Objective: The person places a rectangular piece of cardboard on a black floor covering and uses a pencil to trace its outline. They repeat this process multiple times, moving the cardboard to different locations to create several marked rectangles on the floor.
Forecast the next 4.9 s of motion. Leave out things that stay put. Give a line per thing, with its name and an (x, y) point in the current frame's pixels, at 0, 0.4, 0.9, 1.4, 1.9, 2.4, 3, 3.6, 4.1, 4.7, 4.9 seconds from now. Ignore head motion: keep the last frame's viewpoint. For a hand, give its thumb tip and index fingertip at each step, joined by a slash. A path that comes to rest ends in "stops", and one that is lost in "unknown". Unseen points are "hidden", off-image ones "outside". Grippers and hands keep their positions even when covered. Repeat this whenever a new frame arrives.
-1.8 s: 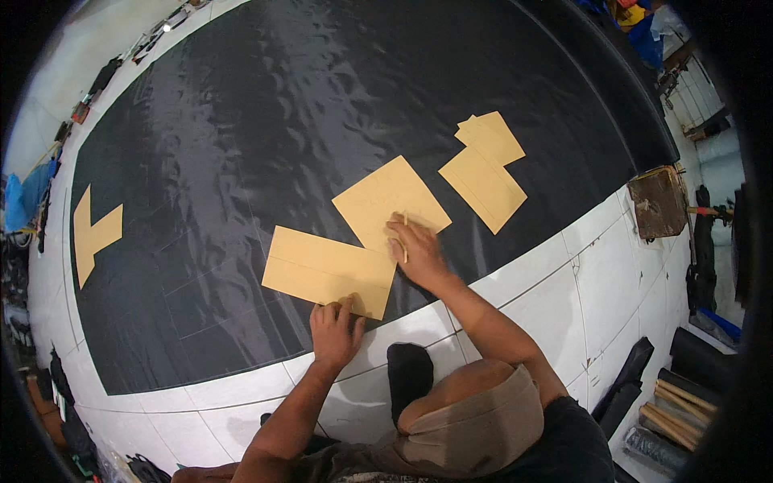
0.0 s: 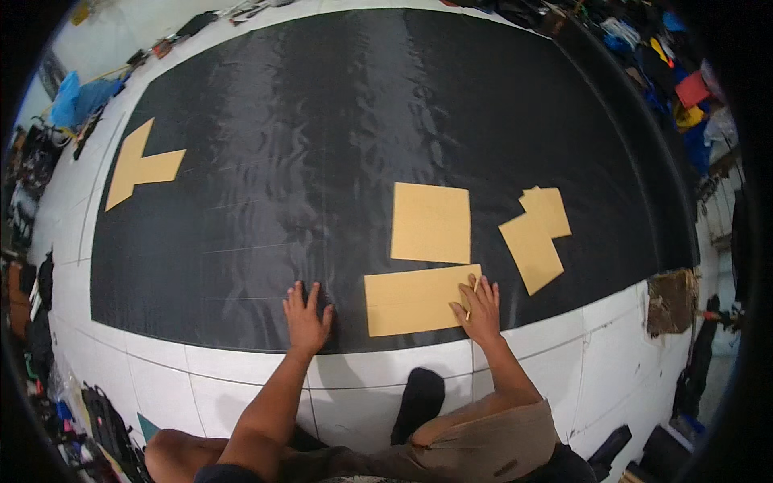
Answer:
long rectangular cardboard template: (423, 301) (470, 305) (496, 296) (496, 296) (496, 296) (496, 296) (496, 296) (492, 283) (428, 244) (428, 240) (405, 267)
square cardboard template: (431, 223) (431, 223) (434, 226) (383, 275) (383, 292) (388, 298) (382, 295) (383, 300) (394, 317) (508, 301) (508, 301)
pencil: (472, 299) (516, 303) (469, 272) (399, 303) (402, 319) (420, 319) (435, 312) (469, 300) (398, 314) (411, 328) (415, 333)
left hand: (333, 309)/(319, 285) (331, 310)/(318, 284) (330, 309)/(317, 283) (321, 316)/(322, 281) (335, 317)/(333, 279) (343, 312)/(343, 279) (332, 319)/(329, 279) (351, 327)/(338, 286) (366, 338)/(354, 304) (312, 322)/(308, 298) (319, 333)/(317, 308)
right hand: (455, 306)/(465, 286) (501, 307)/(507, 290) (460, 276)/(461, 258) (391, 308)/(388, 289) (391, 331)/(389, 311) (410, 329)/(408, 307) (423, 315)/(428, 297) (457, 296)/(471, 281) (385, 322)/(388, 301) (463, 274)/(467, 255) (422, 297)/(422, 277)

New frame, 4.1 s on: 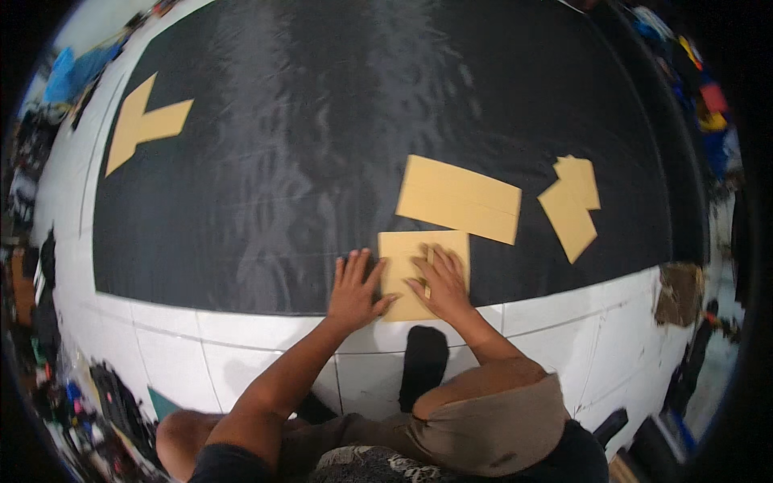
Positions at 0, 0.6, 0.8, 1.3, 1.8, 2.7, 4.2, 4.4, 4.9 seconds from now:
long rectangular cardboard template: (460, 199) (461, 194) (437, 222) (425, 278) stops
square cardboard template: (424, 275) (540, 263) stops
pencil: (428, 272) (440, 287) (444, 292) (453, 304) (451, 305) (450, 303) hidden (449, 301) (444, 304)
left hand: (394, 298)/(381, 261) (335, 282)/(331, 256) (343, 294)/(340, 267) (372, 299)/(370, 267) (371, 298)/(369, 265) (374, 297)/(369, 266) (370, 298)/(367, 268) stops
right hand: (414, 281)/(418, 259) (493, 232)/(498, 212) (451, 255)/(452, 234) (438, 310)/(438, 291) stops

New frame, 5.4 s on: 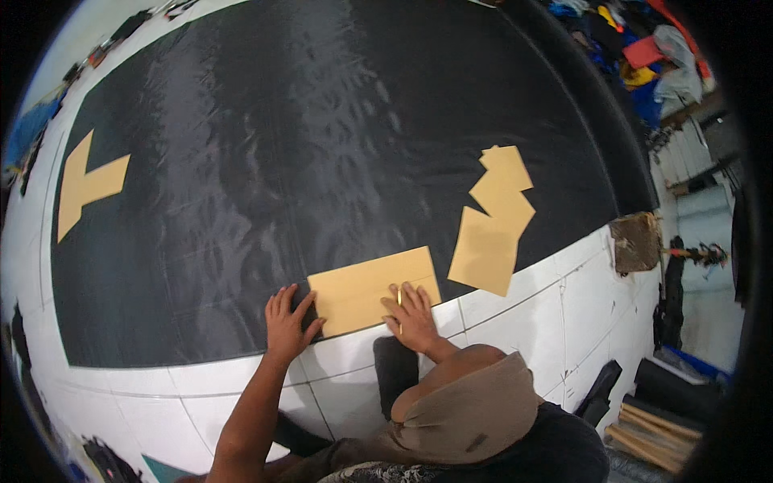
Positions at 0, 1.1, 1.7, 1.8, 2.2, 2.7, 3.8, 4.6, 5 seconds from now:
pencil: (400, 310) (403, 310) (402, 311) (402, 311) (401, 312) (400, 313) (396, 310) (401, 309) (364, 266)
left hand: (321, 322)/(311, 295) (321, 320)/(314, 292) (321, 320)/(312, 294) (320, 319)/(311, 293) (320, 319)/(310, 293) (320, 320)/(309, 293) (361, 317)/(355, 281) (365, 313)/(360, 279) (367, 315)/(357, 282)

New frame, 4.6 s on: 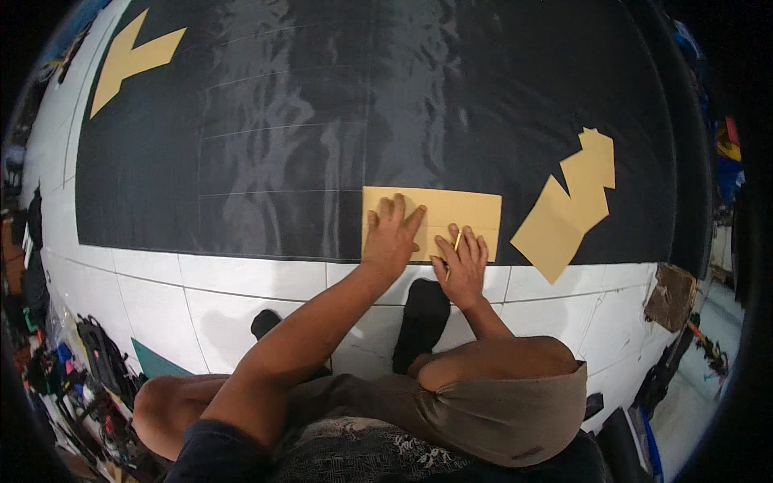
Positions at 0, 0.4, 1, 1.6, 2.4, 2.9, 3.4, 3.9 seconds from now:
pencil: (453, 254) (433, 195) (387, 192) (505, 197) (496, 268) (406, 270) (380, 270) (471, 266)
left hand: (414, 245)/(421, 206) (415, 247)/(416, 209) (415, 249)/(409, 220) (410, 247)/(420, 204) (407, 248)/(428, 203) (393, 234)/(433, 202) (387, 232)/(428, 203) (383, 237)/(425, 202)
right hand: (435, 259)/(439, 238) (428, 197)/(422, 182) (378, 189)/(372, 183) (495, 194)/(493, 193) (494, 263)/(496, 252) (400, 271)/(399, 262) (372, 270)/(369, 262) (466, 267)/(465, 260)

